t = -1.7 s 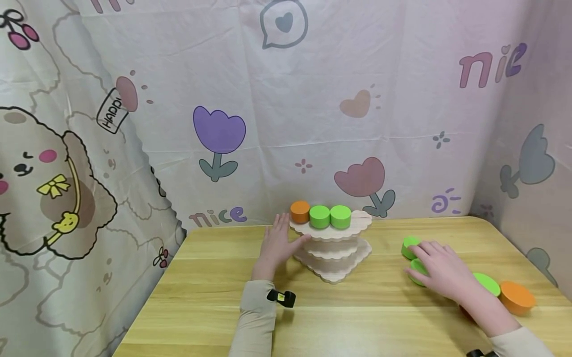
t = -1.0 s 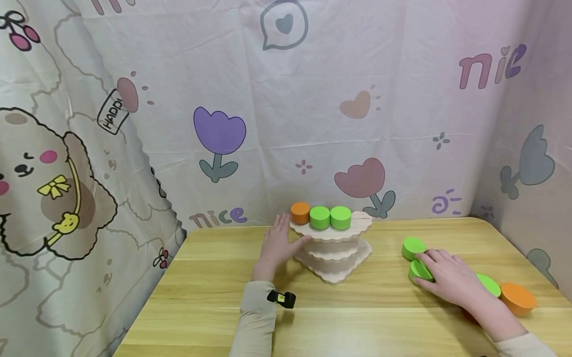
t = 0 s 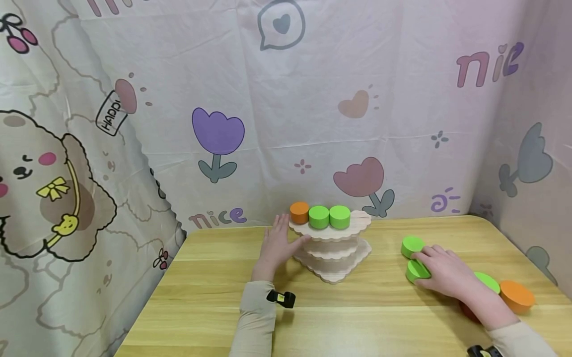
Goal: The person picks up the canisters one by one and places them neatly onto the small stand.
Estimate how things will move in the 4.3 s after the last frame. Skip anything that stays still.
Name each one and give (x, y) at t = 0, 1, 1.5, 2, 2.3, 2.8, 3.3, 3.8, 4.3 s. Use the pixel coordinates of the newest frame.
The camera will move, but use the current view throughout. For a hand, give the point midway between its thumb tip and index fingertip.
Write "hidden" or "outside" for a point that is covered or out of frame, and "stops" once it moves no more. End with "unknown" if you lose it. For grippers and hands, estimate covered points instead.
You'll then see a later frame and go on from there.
green round canister: (417, 271) (396, 242) (387, 224) (371, 213) (364, 211) (358, 210) stops
right hand: (409, 272) (389, 242) (378, 224) (362, 214) (356, 211) (350, 209) (350, 210) (360, 213) (378, 228)

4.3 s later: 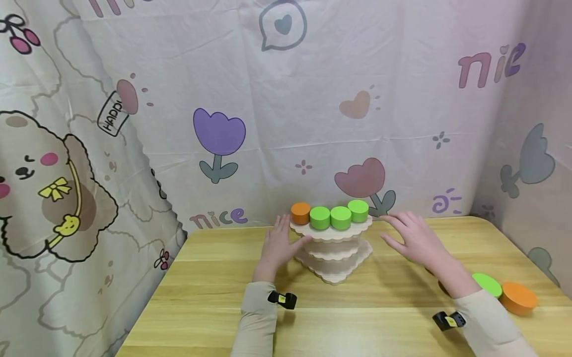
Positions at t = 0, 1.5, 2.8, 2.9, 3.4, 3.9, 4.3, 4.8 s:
red round canister: (483, 306) (483, 306) (479, 307) (479, 307) (467, 303) (438, 295) (416, 288) (388, 281)
right hand: (379, 228) (453, 294) (467, 308) (466, 308) (455, 307) (427, 298) (406, 291) (379, 284)

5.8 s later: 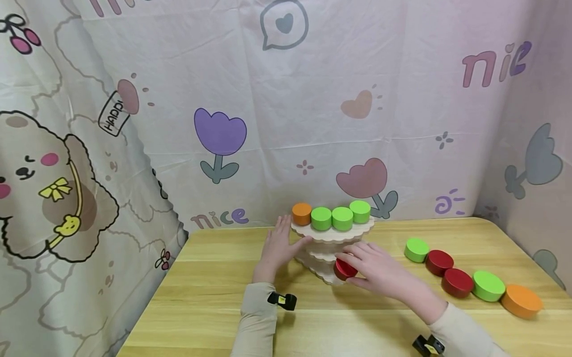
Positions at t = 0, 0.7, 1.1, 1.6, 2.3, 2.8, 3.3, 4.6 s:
red round canister: (346, 268) (332, 260) (325, 259) (321, 254) (318, 249) stops
right hand: (337, 271) (322, 264) (317, 264) (313, 263) (310, 255) (311, 254) (314, 254) (382, 264)

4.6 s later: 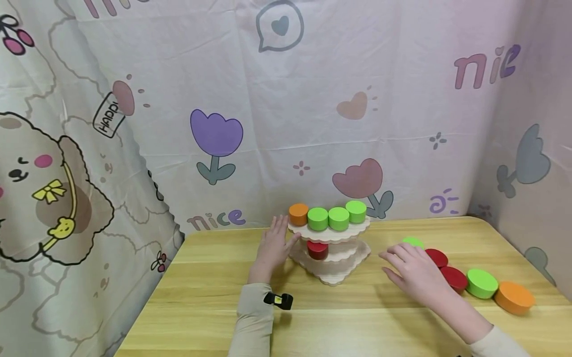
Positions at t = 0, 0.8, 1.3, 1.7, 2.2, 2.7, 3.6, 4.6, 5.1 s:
red round canister: (452, 281) (452, 281) (451, 280) (451, 280) (448, 280) (434, 280) (390, 273) (358, 259) (348, 256)
right hand: (377, 263) (431, 273) (440, 278) (442, 281) (440, 281) (424, 281) (381, 276) (349, 262) (339, 260)

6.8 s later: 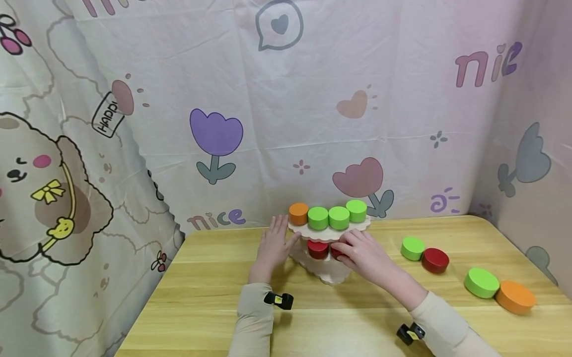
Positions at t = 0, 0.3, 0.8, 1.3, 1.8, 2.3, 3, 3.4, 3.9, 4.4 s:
right hand: (330, 255) (330, 253) (336, 257) (357, 261) (396, 265) (433, 270) (483, 276) (495, 282) (508, 295) unknown

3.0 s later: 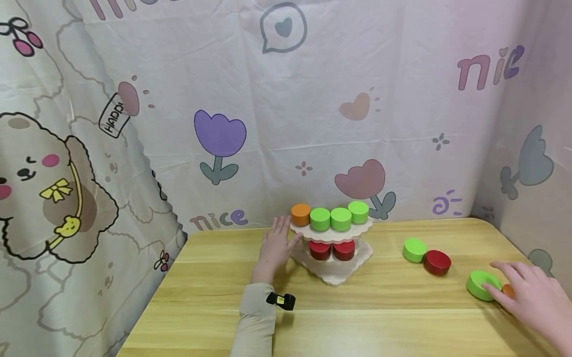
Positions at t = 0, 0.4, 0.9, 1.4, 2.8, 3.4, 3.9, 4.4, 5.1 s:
orange round canister: (516, 297) (516, 297) (517, 299) hidden (448, 284) (383, 286) (351, 289) (322, 287) (303, 279)
right hand: (485, 277) (497, 284) (511, 297) unknown

